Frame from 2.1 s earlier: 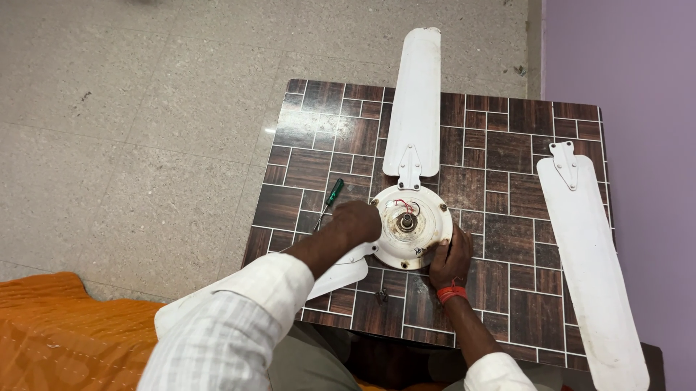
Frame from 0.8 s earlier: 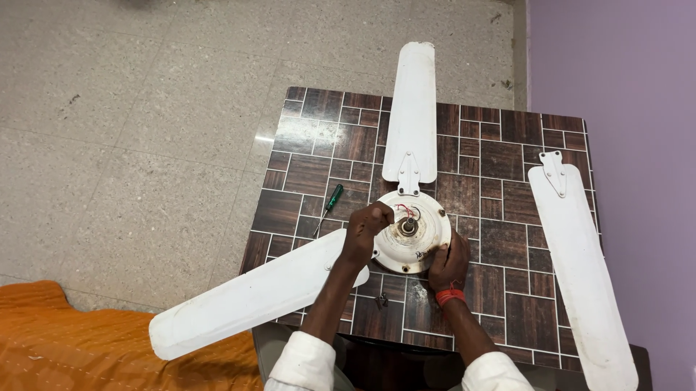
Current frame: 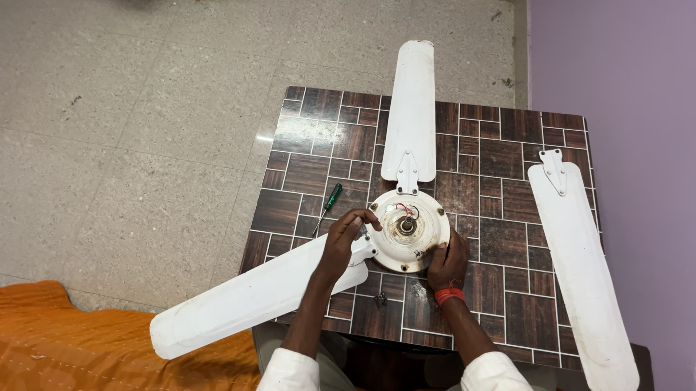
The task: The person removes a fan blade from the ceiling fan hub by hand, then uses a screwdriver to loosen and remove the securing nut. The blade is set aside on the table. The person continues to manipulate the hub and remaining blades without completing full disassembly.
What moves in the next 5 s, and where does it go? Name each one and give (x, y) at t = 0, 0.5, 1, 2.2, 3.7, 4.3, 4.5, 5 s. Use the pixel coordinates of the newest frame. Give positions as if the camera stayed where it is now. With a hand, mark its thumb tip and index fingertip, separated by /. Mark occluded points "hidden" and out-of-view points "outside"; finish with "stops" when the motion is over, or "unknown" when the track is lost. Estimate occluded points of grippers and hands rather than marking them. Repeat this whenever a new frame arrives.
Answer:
grey screwdriver with red cap: (368, 220) (371, 228) (343, 229) (372, 231) (367, 223) (366, 217) (366, 229) (367, 232)
left hand: (358, 220)/(375, 222) (374, 227)/(383, 228) (356, 232)/(344, 210) (378, 237)/(375, 223) (376, 230)/(370, 216) (369, 234)/(369, 217) (375, 232)/(368, 222) (379, 238)/(372, 225)

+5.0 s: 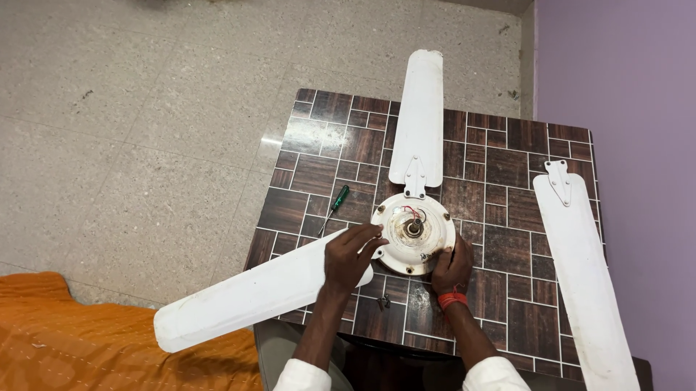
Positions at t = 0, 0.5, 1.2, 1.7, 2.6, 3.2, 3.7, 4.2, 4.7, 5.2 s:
grey screwdriver with red cap: (376, 232) (374, 222) (369, 222) (374, 218) (365, 224) (371, 223) (361, 227) (357, 227) (362, 241) (368, 243)
left hand: (387, 239)/(381, 226) (374, 234)/(379, 217) (376, 230)/(372, 214) (371, 229)/(378, 209) (379, 230)/(372, 209) (385, 233)/(381, 214) (376, 229)/(364, 214) (362, 227)/(355, 213) (371, 241)/(367, 235) (371, 244)/(370, 235)

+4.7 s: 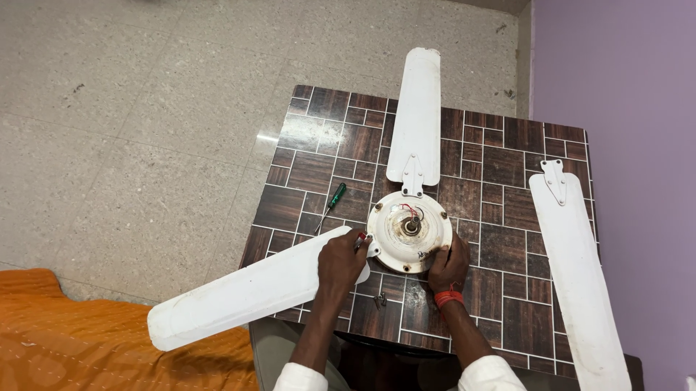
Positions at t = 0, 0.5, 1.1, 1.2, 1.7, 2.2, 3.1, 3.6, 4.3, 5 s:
white fan blade: (260, 288) (260, 288) (260, 288) (260, 288) (260, 288) (260, 288) (265, 288) (262, 286) (256, 279) (250, 278)
grey screwdriver with red cap: (359, 241) (365, 243) (373, 297) (374, 304) (375, 303) (376, 306) (339, 271) hidden hidden hidden
left hand: (369, 241)/(364, 235) (368, 244)/(367, 235) (379, 297)/(381, 285) (381, 305)/(383, 294) (378, 306)/(380, 291) (382, 307)/(382, 298) (364, 285)/(343, 244) (326, 308)/(326, 241) (315, 278)/(298, 216) (310, 236)/(275, 195)

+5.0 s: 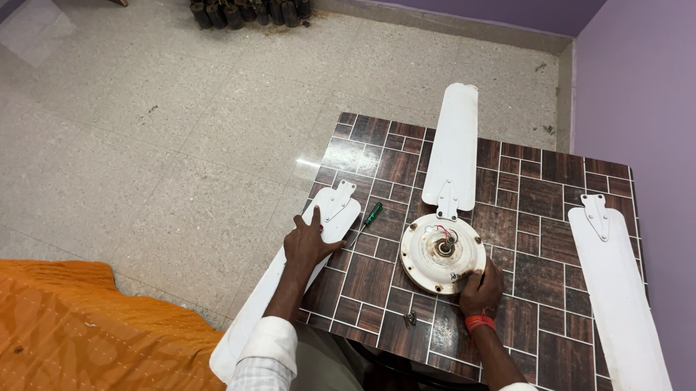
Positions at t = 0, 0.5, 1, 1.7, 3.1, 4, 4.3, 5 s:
grey screwdriver with red cap: hidden (327, 234) (327, 237) (350, 287) (399, 258) (389, 204) (395, 202) (408, 205)
left hand: (343, 249)/(314, 208) (347, 246)/(315, 212) (348, 250)/(315, 214) (363, 278)/(360, 280) (413, 263)/(405, 246) (392, 215)/(386, 196) (405, 209)/(402, 195) (412, 212)/(413, 198)

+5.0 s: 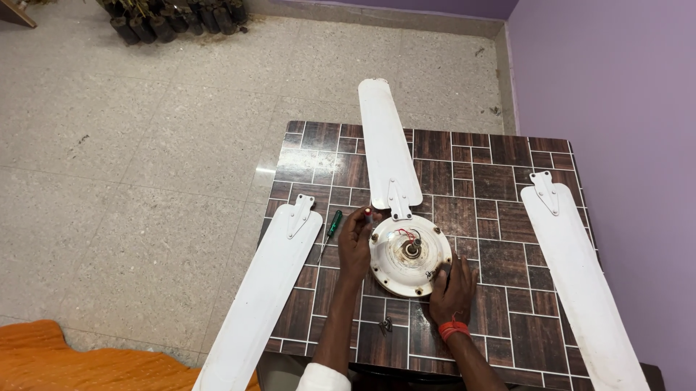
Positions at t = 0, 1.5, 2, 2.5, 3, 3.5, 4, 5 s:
grey screwdriver with red cap: (367, 217) (360, 234) (374, 233) (370, 218) (369, 223) (380, 219) (374, 206) (373, 218)
left hand: (371, 223)/(370, 209) (376, 228)/(368, 221) (386, 232)/(385, 220) (374, 221)/(370, 213) (382, 229)/(377, 212) (376, 221)/(380, 210) (367, 217)/(377, 196) (387, 228)/(370, 199)

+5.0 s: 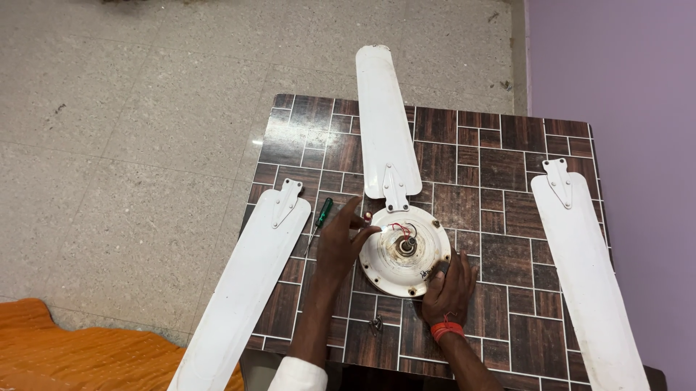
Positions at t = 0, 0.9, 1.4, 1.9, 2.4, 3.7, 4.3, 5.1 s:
grey screwdriver with red cap: (362, 220) (363, 231) (357, 232) (364, 310) (367, 315) (437, 211) (432, 209) (437, 218)
left hand: (377, 231)/(359, 200) (360, 236)/(363, 226) (352, 238)/(355, 224) (361, 318)/(365, 314) (364, 322)/(365, 314) (440, 218)/(438, 204) (434, 219)/(434, 208) (441, 227)/(436, 218)
right hand: (441, 272)/(452, 249) (439, 273)/(452, 252) (439, 275)/(451, 252) (441, 274)/(454, 253) (441, 276)/(455, 253) (435, 275)/(451, 251) (434, 273)/(449, 251) (448, 260)/(458, 248)

